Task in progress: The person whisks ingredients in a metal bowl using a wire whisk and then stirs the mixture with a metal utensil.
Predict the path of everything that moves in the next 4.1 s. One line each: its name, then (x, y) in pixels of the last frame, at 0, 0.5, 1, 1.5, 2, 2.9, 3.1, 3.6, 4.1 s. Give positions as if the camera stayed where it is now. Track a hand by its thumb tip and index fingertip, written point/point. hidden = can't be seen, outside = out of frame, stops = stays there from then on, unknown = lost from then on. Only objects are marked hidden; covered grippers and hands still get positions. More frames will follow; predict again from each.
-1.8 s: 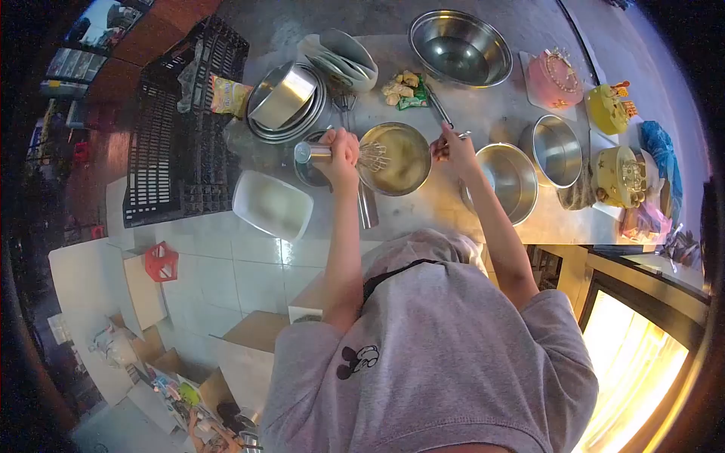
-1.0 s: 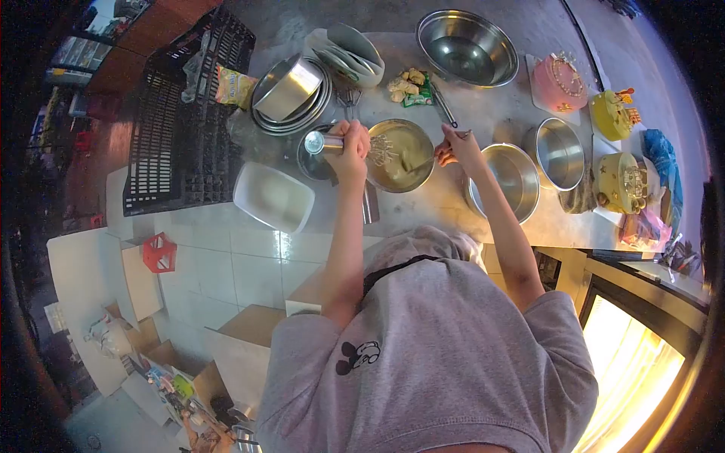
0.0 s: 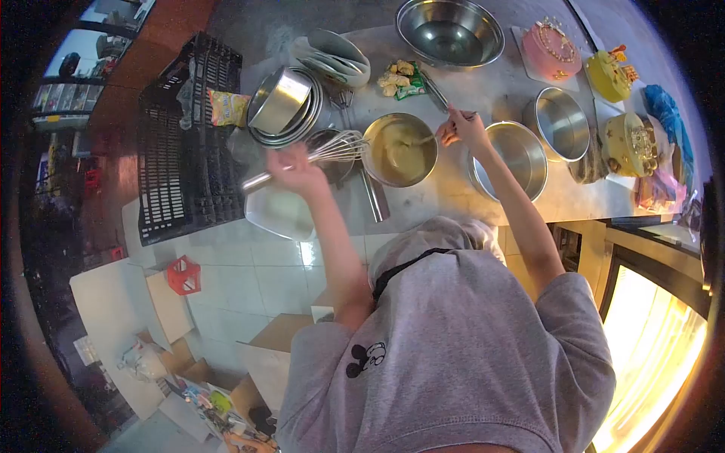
steel wire whisk: (310, 159) (325, 160) (340, 153) stops
left hand: (268, 154)/(283, 168) (277, 155)/(292, 168) (302, 137)/(317, 157) (303, 140)/(314, 159) (305, 138)/(318, 159) stops
right hand: (450, 104)/(450, 127) (442, 110)/(449, 131) (450, 99)/(447, 124) (443, 102)/(446, 125) (438, 105)/(442, 127) (452, 97)/(446, 117) (434, 104)/(438, 127) (445, 101)/(444, 121) (447, 102)/(446, 125)

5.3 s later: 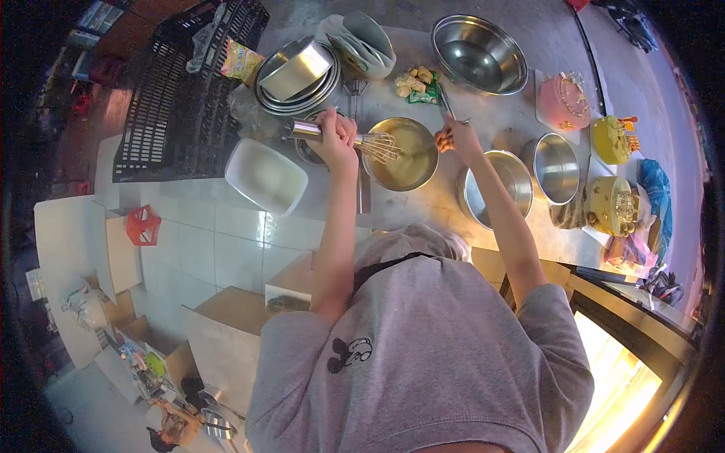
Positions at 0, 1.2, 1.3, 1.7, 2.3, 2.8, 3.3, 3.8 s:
left hand: (333, 110)/(331, 134) (336, 111)/(334, 136) (337, 111)/(335, 136) (345, 109)/(340, 135) (363, 108)/(354, 134) stops
right hand: (447, 112)/(443, 131) (449, 121)/(449, 140) (462, 112)/(455, 128) (456, 112)/(454, 133) (456, 112)/(454, 135) (450, 120)/(448, 141) (450, 120)/(449, 141) (456, 116)/(452, 135)

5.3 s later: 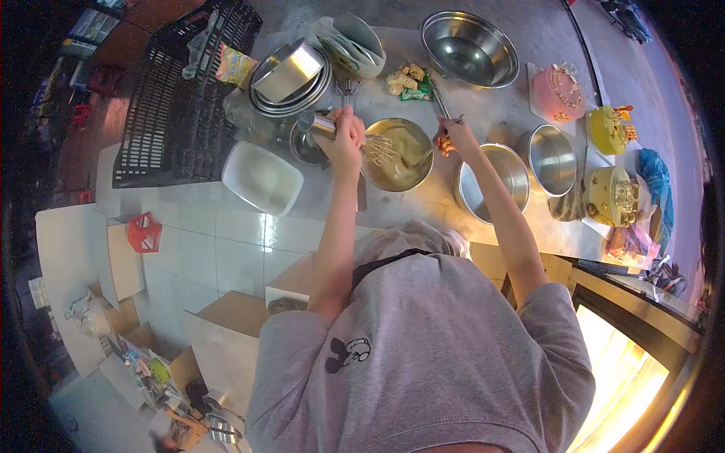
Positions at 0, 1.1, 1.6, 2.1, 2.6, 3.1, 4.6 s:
steel wire whisk: (352, 138) (350, 140) (346, 140) (336, 136) (318, 184) (341, 189) (345, 160)
thin metal spoon: (436, 145) (441, 133) (434, 150) (415, 153) (414, 183) (431, 194) (430, 172)
left hand: (350, 109)/(342, 133) (346, 109)/(339, 136) (346, 115)/(341, 123) (341, 99)/(345, 116) (304, 155)/(308, 169) (319, 167)/(326, 188) (315, 135)/(325, 157)
right hand: (440, 115)/(444, 136) (450, 108)/(447, 127) (437, 130)/(435, 146) (409, 129)/(421, 149) (420, 167)/(413, 183) (458, 179)/(435, 200) (441, 148)/(428, 166)

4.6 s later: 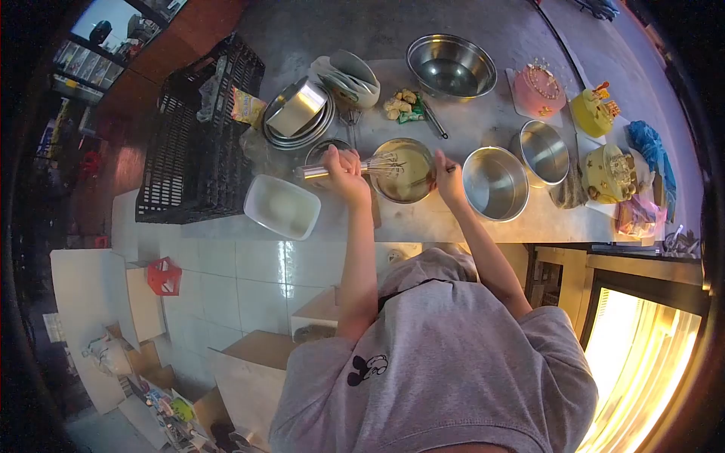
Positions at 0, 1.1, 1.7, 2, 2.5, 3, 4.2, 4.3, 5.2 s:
right hand: (438, 153)/(430, 172) (444, 162)/(436, 179) (450, 161)/(442, 184) (453, 162)/(442, 181) (445, 162)/(436, 181) (435, 170)/(430, 189) (467, 161)/(448, 180) (462, 162)/(449, 182) (456, 155)/(443, 156)

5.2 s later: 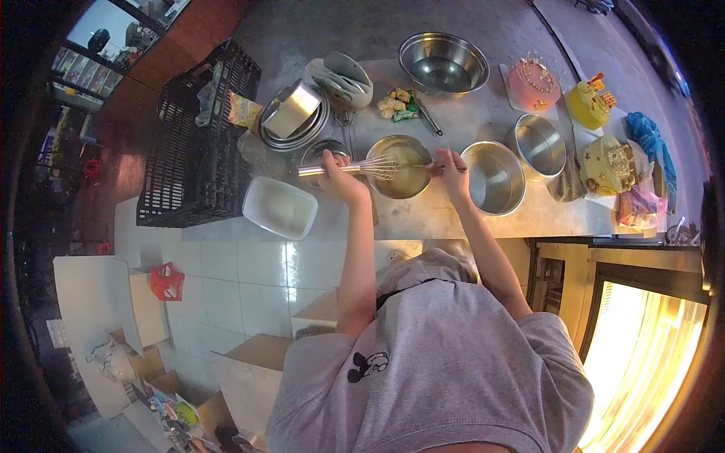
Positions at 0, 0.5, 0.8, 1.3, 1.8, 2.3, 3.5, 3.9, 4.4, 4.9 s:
right hand: (449, 150)/(437, 152) (446, 151)/(434, 153) (438, 151)/(428, 158) (446, 143)/(435, 151) (447, 141)/(436, 148) (433, 140)/(423, 152) (454, 132)/(437, 139) (449, 133)/(433, 140) (450, 128)/(434, 133) (446, 133)/(432, 146)

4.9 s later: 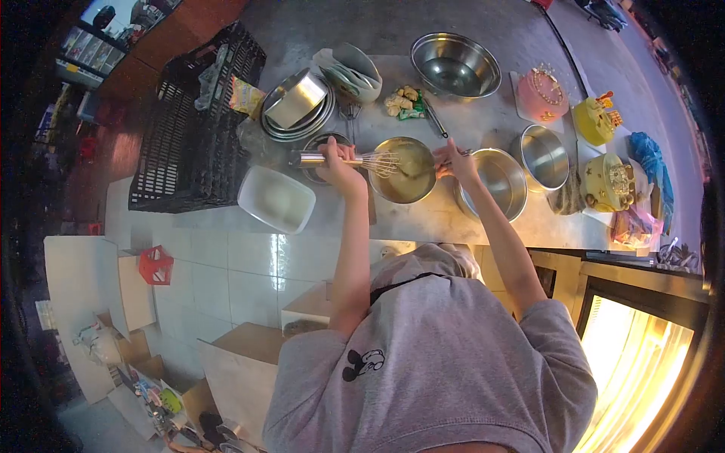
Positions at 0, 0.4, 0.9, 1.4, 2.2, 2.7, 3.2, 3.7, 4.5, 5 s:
steel wire whisk: (351, 161) (354, 161) (364, 163) (364, 164) (358, 171) (363, 177) (399, 157) (425, 150) (421, 159) hidden
thin metal spoon: (437, 165) (444, 161) (436, 168) (435, 175) (436, 173) (433, 181) hidden hidden hidden hidden
left hand: (331, 140)/(335, 158) (332, 143)/(338, 151) (337, 141)/(343, 161) (338, 142)/(343, 158) (333, 149)/(339, 167) (343, 156)/(348, 173) (394, 133)/(394, 144) (466, 139)/(439, 114) unknown
right hand: (454, 138)/(438, 149) (455, 139)/(442, 147) (455, 141)/(443, 154) (451, 147)/(444, 159) (450, 148)/(439, 159) (440, 159)/(432, 170) (416, 180)/(414, 152) (422, 164)/(418, 140) (414, 172)/(429, 169) (405, 176)/(408, 168)

